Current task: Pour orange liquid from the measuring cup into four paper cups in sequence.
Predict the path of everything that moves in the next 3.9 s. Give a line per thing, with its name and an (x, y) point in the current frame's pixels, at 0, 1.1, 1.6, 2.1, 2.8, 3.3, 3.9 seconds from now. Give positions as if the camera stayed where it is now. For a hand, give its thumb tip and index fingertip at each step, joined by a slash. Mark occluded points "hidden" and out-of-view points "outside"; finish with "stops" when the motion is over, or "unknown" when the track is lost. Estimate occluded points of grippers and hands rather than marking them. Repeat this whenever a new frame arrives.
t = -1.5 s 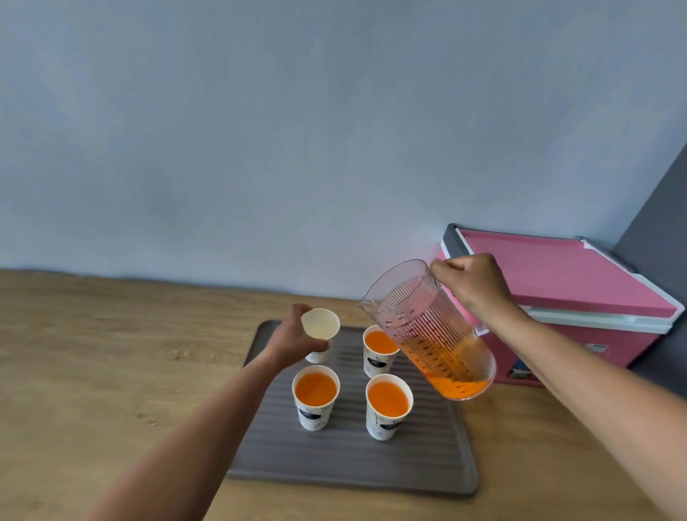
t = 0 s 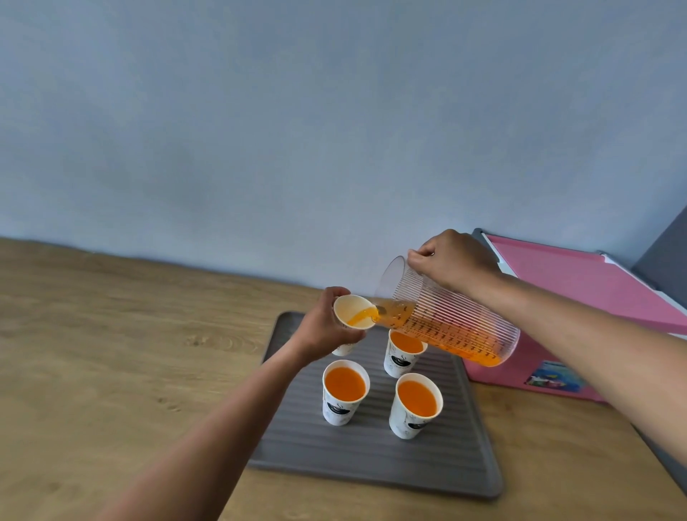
clear plastic measuring jug: (445, 314) (447, 312) (447, 310) (446, 311) (448, 318) (450, 322) (465, 332)
white paper cup: (352, 321) (353, 325) (355, 325) (356, 327) (357, 328) (353, 328) (347, 338)
left hand: (365, 335)/(348, 291) (367, 336)/(349, 297) (369, 332)/(352, 297) (370, 333)/(351, 299) (372, 334)/(352, 301) (367, 332)/(349, 302) (360, 352)/(343, 316)
right hand: (411, 251)/(428, 268) (406, 252)/(421, 264) (405, 250)/(421, 264) (404, 251)/(419, 266) (413, 257)/(429, 278) (454, 257)/(472, 283) (483, 271)/(483, 297)

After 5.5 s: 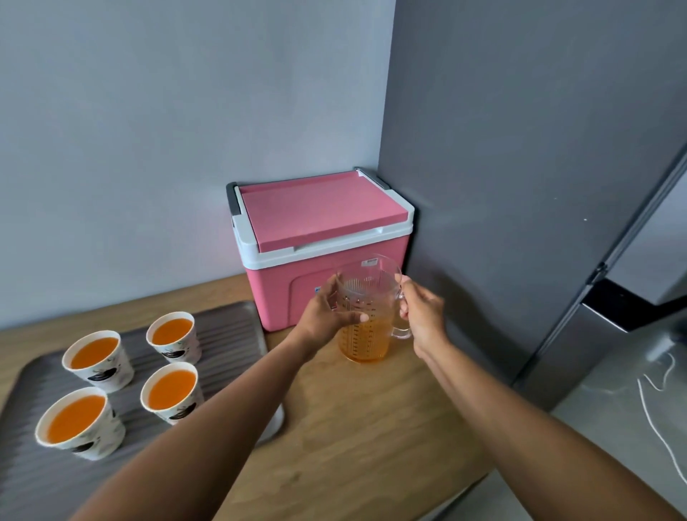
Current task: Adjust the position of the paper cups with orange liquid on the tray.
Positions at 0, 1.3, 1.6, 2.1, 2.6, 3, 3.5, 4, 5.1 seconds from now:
white paper cup: (175, 338) (175, 338) (175, 338) (175, 338) (175, 338) (175, 338) (175, 338) (175, 333) (149, 343)
white paper cup: (83, 424) (83, 424) (83, 424) (87, 421) (93, 413) stops
white paper cup: (175, 394) (175, 394) (175, 394) (183, 392) (164, 386) stops
left hand: (365, 321)/(341, 275) (114, 376)/(80, 354) (99, 452)/(16, 410) (106, 442)/(78, 408) (111, 434)/(77, 405) (112, 431)/(71, 404) (20, 404)/(25, 382) (79, 379)/(80, 339) (95, 380)/(84, 349)
right hand: (403, 281)/(395, 280) (213, 387)/(224, 342) (168, 441)/(192, 365) (168, 426)/(187, 381) (152, 419)/(164, 380) (150, 418)/(171, 373) (173, 345)/(195, 320) (167, 348)/(186, 309) (140, 353)/(159, 314)

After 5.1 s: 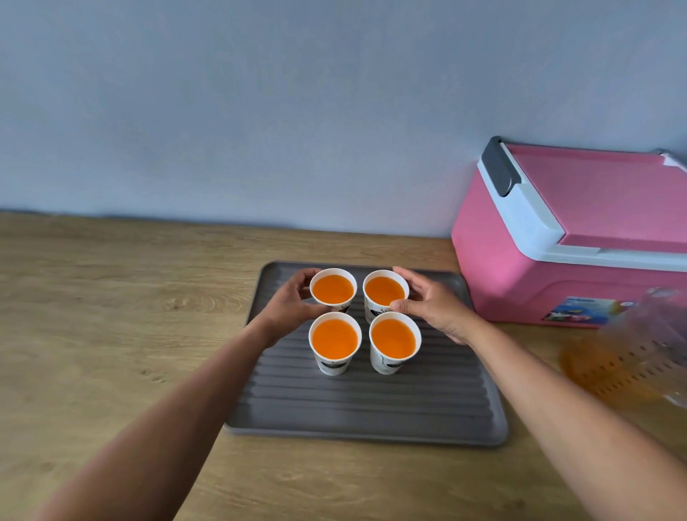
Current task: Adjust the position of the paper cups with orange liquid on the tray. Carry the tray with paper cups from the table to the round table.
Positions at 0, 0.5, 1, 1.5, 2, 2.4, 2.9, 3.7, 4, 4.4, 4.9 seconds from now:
white paper cup: (384, 294) (384, 294) (385, 294) (384, 295) (385, 295) (384, 300) (384, 300) (384, 300) (384, 300) (384, 300) (381, 311)
white paper cup: (393, 343) (393, 343) (393, 343) (393, 343) (393, 343) (393, 343) (393, 340) (391, 353) (394, 345) (394, 345) (387, 357)
gray ribbed tray: (365, 348) (365, 348) (365, 348) (365, 348) (365, 348) (365, 348) (365, 348) (365, 348) (365, 348) (365, 348) (355, 360)
left hand: (336, 312)/(324, 276) (332, 312)/(323, 276) (332, 310)/(326, 273) (333, 311)/(329, 274) (334, 311)/(327, 274) (311, 315)/(302, 295) (344, 365)/(324, 316) (337, 379)/(318, 324) (294, 348)/(286, 312) (264, 317)/(253, 297) (251, 325)/(253, 302)
right hand: (385, 305)/(391, 266) (386, 306)/(392, 268) (408, 275)/(402, 275) (409, 283)/(400, 282) (409, 282)/(401, 280) (402, 327)/(409, 303) (378, 364)/(397, 316) (375, 389)/(398, 333) (442, 351)/(448, 335) (468, 337)/(482, 325) (480, 362)/(483, 344)

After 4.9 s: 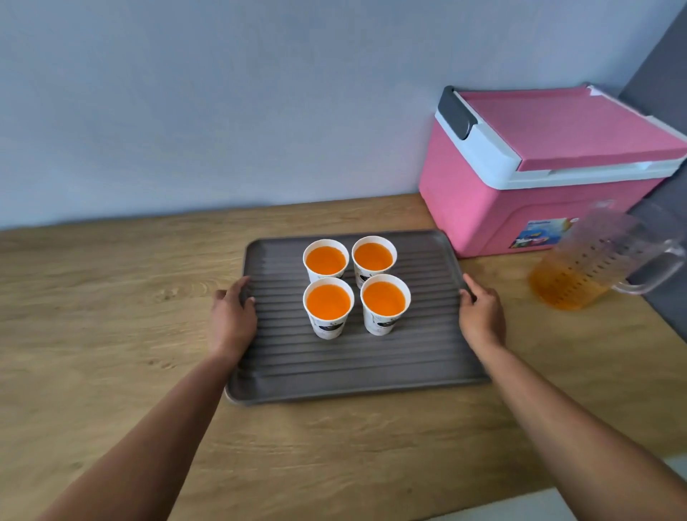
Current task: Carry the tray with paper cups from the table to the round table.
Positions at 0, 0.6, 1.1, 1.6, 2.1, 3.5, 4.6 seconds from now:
white paper cup: (326, 261) (364, 320) (521, 451) outside outside hidden hidden
white paper cup: (374, 259) (423, 321) (611, 478) outside outside hidden hidden
white paper cup: (328, 307) (358, 370) (487, 498) outside outside hidden hidden
white paper cup: (383, 304) (423, 366) (568, 508) outside outside hidden hidden
gray ribbed tray: (354, 313) (386, 374) (509, 500) outside outside hidden hidden
left hand: (250, 299)/(246, 278) (260, 349)/(257, 316) (362, 426)/(363, 381) outside/(570, 477) outside outside outside
right hand: (464, 292)/(464, 277) (530, 360)/(524, 339) outside outside unknown

